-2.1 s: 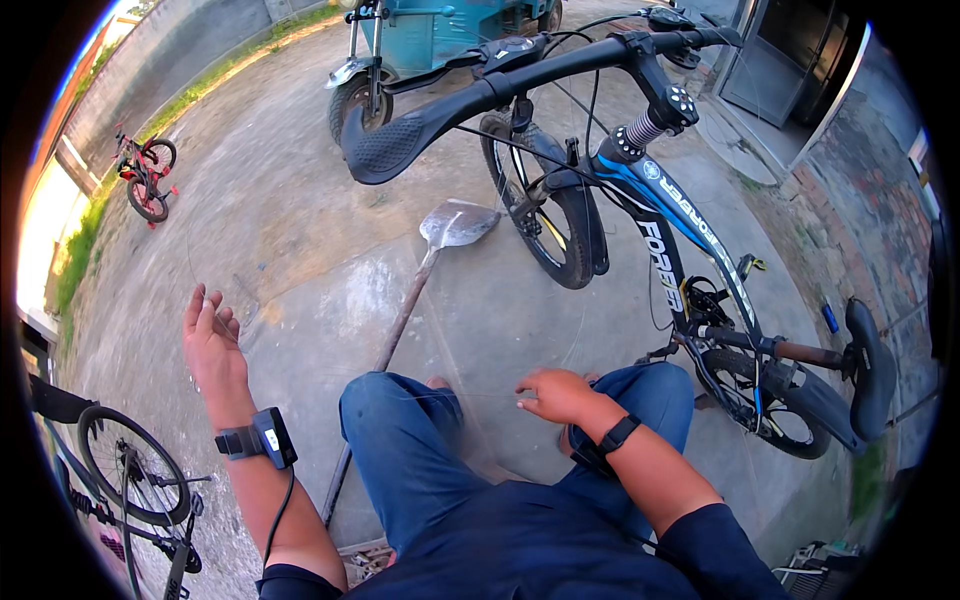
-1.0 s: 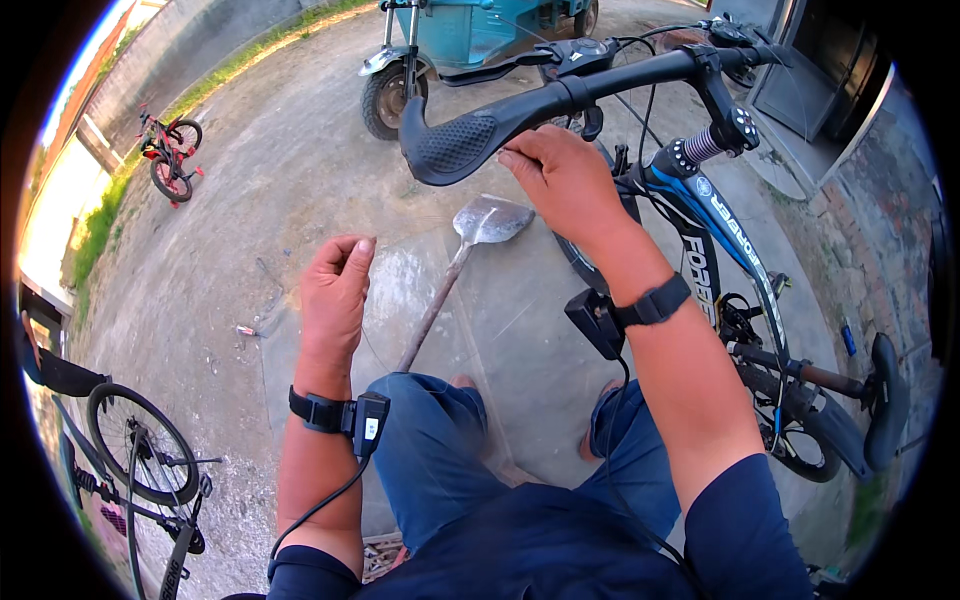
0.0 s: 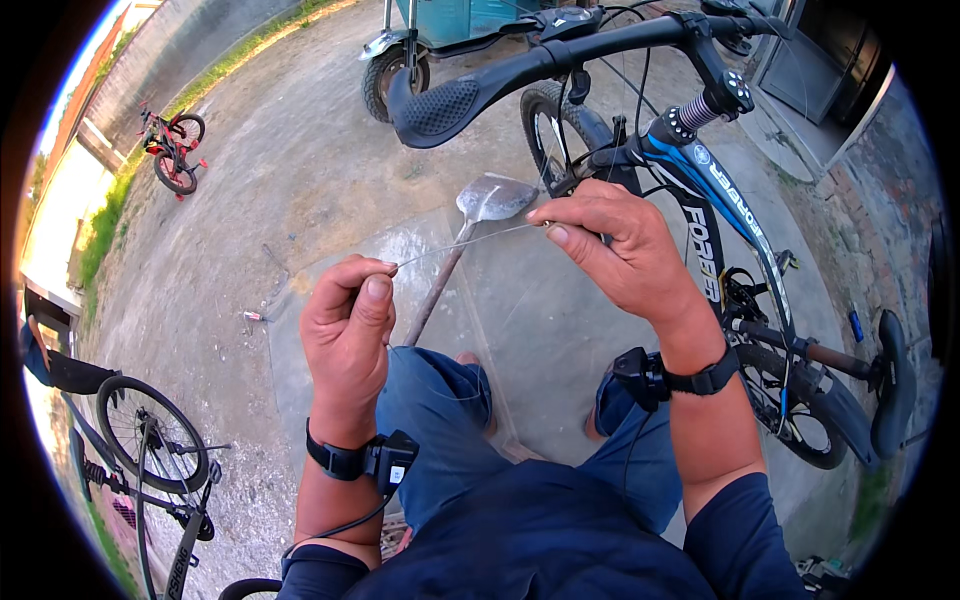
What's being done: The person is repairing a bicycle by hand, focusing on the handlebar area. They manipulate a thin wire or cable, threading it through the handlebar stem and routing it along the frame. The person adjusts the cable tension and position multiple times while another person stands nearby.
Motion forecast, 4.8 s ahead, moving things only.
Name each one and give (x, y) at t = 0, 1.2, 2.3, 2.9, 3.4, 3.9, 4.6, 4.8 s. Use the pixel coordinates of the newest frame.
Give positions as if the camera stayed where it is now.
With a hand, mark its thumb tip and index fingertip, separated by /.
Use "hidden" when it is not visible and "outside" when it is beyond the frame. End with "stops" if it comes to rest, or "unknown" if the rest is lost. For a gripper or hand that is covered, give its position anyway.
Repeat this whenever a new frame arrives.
thin steel inner cable: (458, 244) (495, 245) (465, 264) (480, 265) (489, 257) (460, 256) (464, 242) (448, 241)
black cable housing: (594, 153) (590, 155) (608, 202) (613, 196) (605, 200) (591, 199) (581, 187) (583, 186)
left hand: (378, 279)/(385, 266) (464, 267)/(463, 263) (426, 290)/(426, 279) (450, 283)/(450, 274) (475, 271)/(476, 256) (427, 278)/(429, 270) (439, 255)/(442, 251) (408, 253)/(411, 248)
right hand: (556, 235)/(541, 217) (541, 248)/(529, 235) (514, 263)/(513, 257) (511, 265)/(511, 261) (506, 258)/(505, 251) (499, 254)/(499, 246) (487, 242)/(490, 243) (490, 243)/(493, 243)

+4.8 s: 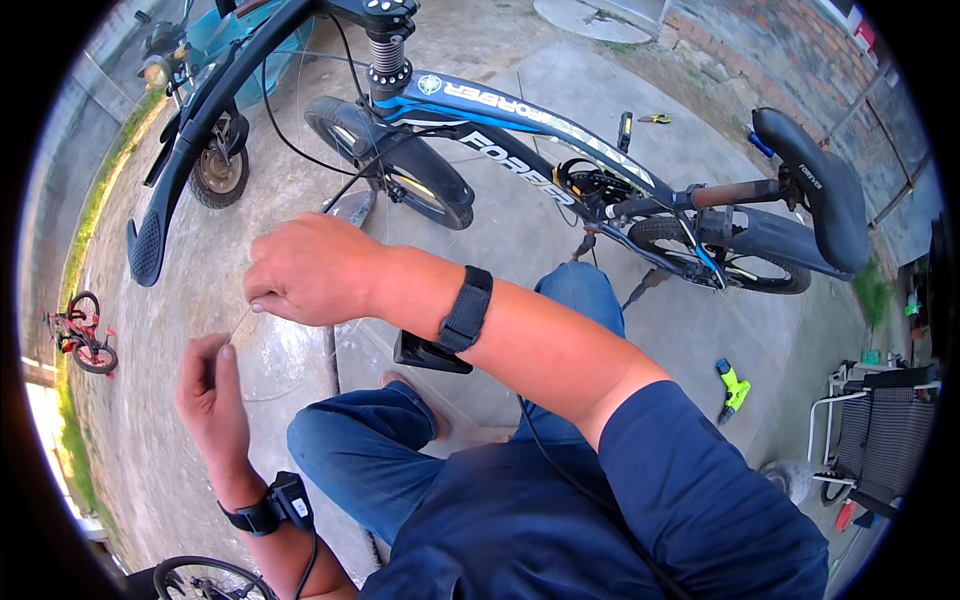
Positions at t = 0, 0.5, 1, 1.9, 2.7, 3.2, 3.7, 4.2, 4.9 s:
thin steel inner cable: (240, 321) (248, 315) (241, 322) (258, 309) (270, 307) (263, 326) (269, 322) stops
left hand: (223, 348)/(223, 341) (241, 330)/(242, 325) (227, 351)/(229, 345) (251, 325)/(250, 324) (267, 321)/(264, 314) (258, 351)/(257, 346) (264, 344)/(264, 336) (258, 347)/(259, 347) (268, 343)/(268, 345)
right hand: (265, 305)/(273, 300) (262, 306)/(265, 300) (260, 304)/(269, 300) (273, 303)/(271, 297) (283, 301)/(276, 294) (283, 305)/(275, 303) (285, 310)/(283, 303) stops

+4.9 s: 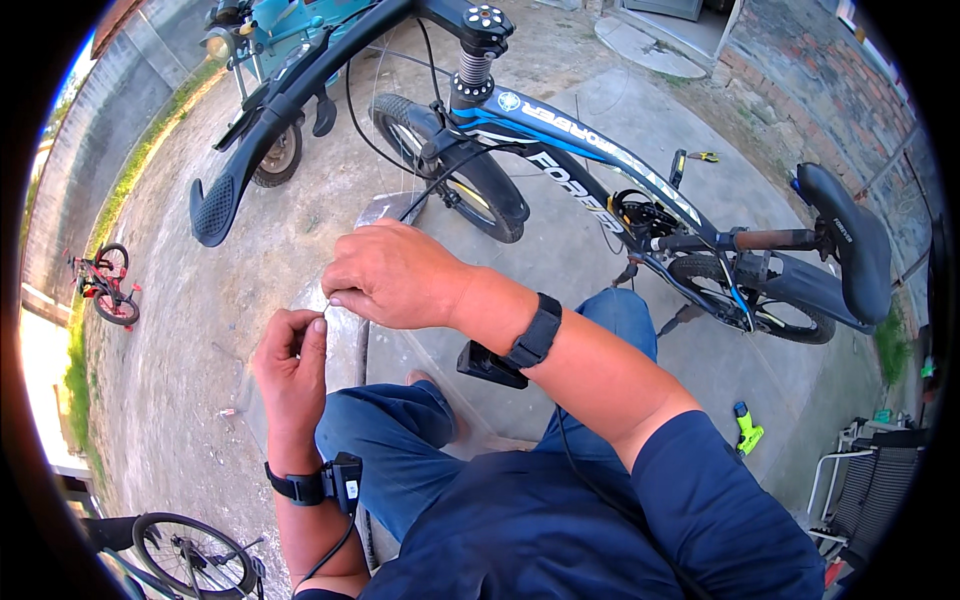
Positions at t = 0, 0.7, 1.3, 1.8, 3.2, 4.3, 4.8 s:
thin steel inner cable: (326, 307) (285, 327) (289, 323) (295, 325) (324, 293) (299, 299) (305, 301)
left hand: (318, 323)/(318, 325) (249, 378)/(251, 381) (267, 391)/(267, 383) (271, 373)/(271, 370) (314, 308)/(309, 302) (283, 324)/(284, 320) (283, 334)/(282, 329)
right hand: (341, 300)/(343, 293) (343, 290)/(341, 284) (342, 282)/(339, 276) (348, 288)/(343, 281) (338, 288)/(336, 283) (328, 284)/(330, 280) (334, 279)/(334, 277)

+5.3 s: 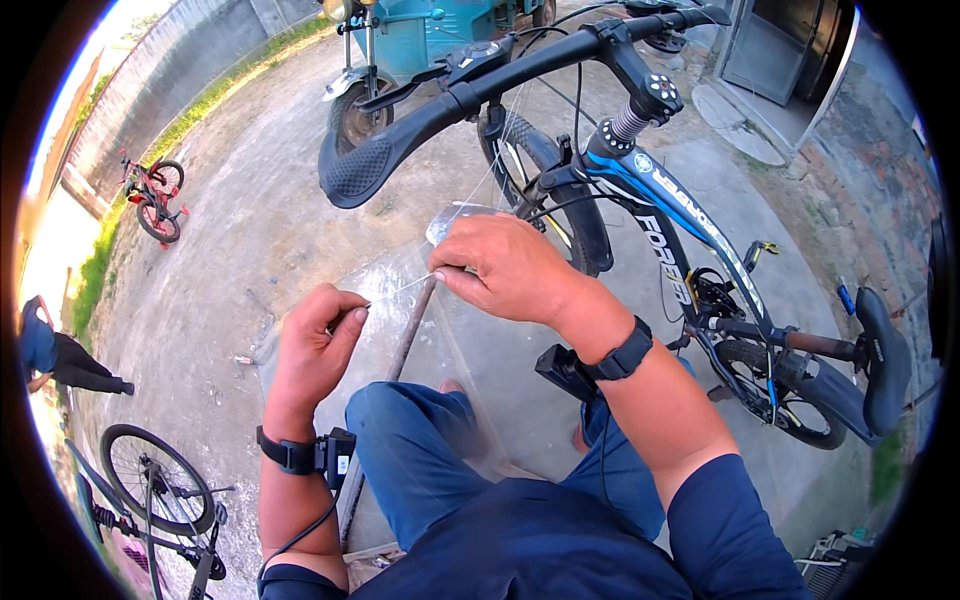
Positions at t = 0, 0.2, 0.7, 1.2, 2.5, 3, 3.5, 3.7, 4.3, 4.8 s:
thin steel inner cable: (401, 288) (423, 280) (406, 270) (393, 267) (381, 242) (382, 244) (381, 247) (380, 237) (391, 223) (406, 219)
black cable housing: (562, 202) (563, 202) (559, 197) (530, 177) (523, 177) (544, 211) (554, 209) (558, 204) stops
left hand: (364, 313)/(365, 308) (404, 293)/(405, 288) (382, 287)/(382, 281) (364, 290)/(366, 280) (363, 229)/(372, 228) (373, 231)/(378, 221) (355, 226)/(361, 216) (352, 226)/(359, 213) (360, 200)/(365, 189) (389, 198)/(394, 190)
right hand: (445, 276)/(444, 269) (446, 278)/(444, 268) (443, 260)/(440, 251) (445, 251)/(436, 242) (444, 256)/(437, 247) (438, 250)/(435, 244) (437, 250)/(437, 241) (434, 244)/(437, 239) (436, 236)/(440, 231) (440, 236)/(443, 229)

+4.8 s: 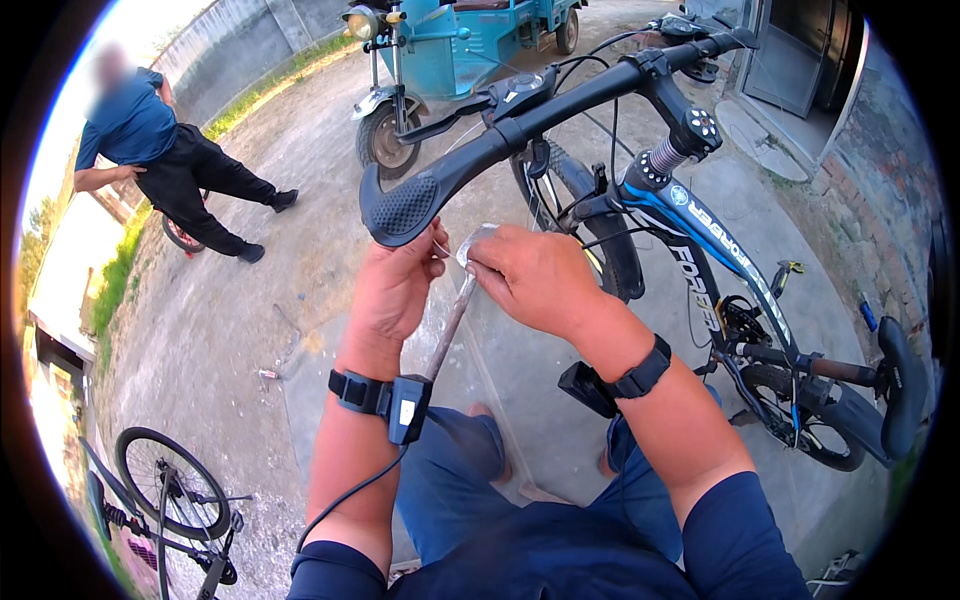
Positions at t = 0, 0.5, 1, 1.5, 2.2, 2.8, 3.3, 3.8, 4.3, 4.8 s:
thin steel inner cable: (446, 250) (451, 239) (466, 206) (488, 177) hidden hidden hidden hidden hidden hidden
black cable housing: (600, 238) (593, 212) (575, 189) (564, 160) (595, 132) (622, 109) (622, 97) (621, 100) (612, 107) (607, 92)
left hand: (429, 229)/(434, 221) (438, 209)/(441, 197) (431, 179)/(445, 165) (478, 179)/(477, 164) (536, 182)/(523, 177) (512, 141)/(520, 132) (515, 120)/(519, 109) (524, 115)/(531, 106) (537, 105)/(542, 95) (547, 108)/(552, 98)
right hand: (480, 269)/(482, 261) (486, 262)/(493, 258) (509, 219)/(501, 205) (535, 179)/(528, 170) (546, 153)/(529, 162) (565, 90)/(557, 90) (588, 85)/(578, 87) (588, 88)/(580, 89) (596, 82)/(585, 80) (601, 80)/(594, 77)

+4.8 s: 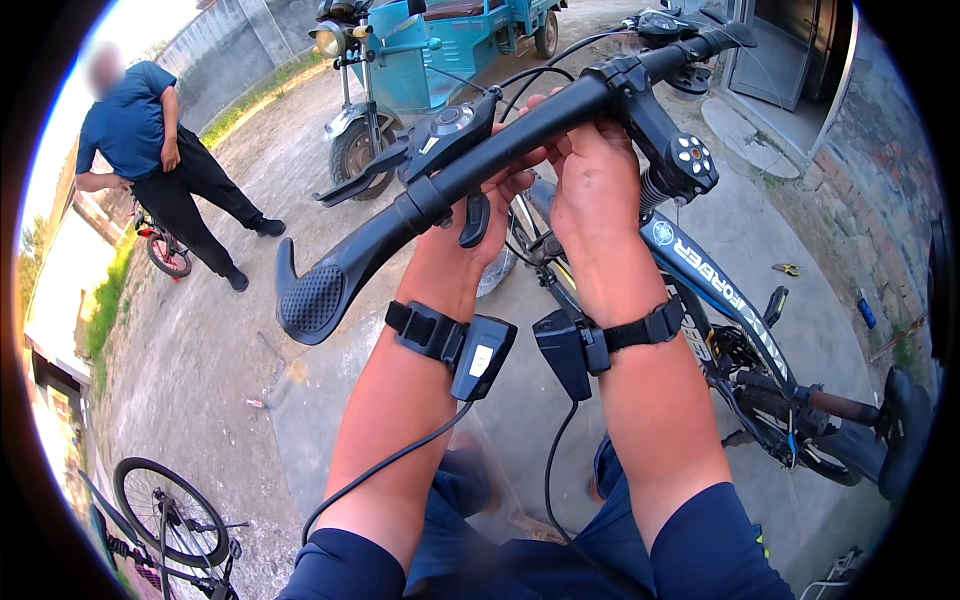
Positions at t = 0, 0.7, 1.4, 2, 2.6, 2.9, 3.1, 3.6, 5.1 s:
thin steel inner cable: hidden hidden hidden (518, 88) (518, 64) (507, 69) (515, 72) (504, 93) hidden
black cable housing: (578, 114) (582, 126) (577, 116) (574, 99) (558, 71) (555, 74) (564, 75) (556, 73) (548, 75)
left hand: (505, 139)/(512, 124) (515, 127)/(513, 115) (515, 125)/(516, 112) (529, 93)/(542, 90) (465, 167)/(480, 150) (324, 246)/(332, 235) (230, 247)/(238, 231) (348, 243)/(346, 227) (383, 264)/(360, 242)
right hand: (569, 99)/(561, 96) (574, 105)/(560, 108) (572, 104)/(559, 106) (580, 103)/(565, 102) (542, 99)/(533, 97) (555, 105)/(540, 93) (564, 108)/(544, 94) (572, 109)/(548, 98) (585, 156)/(561, 138)

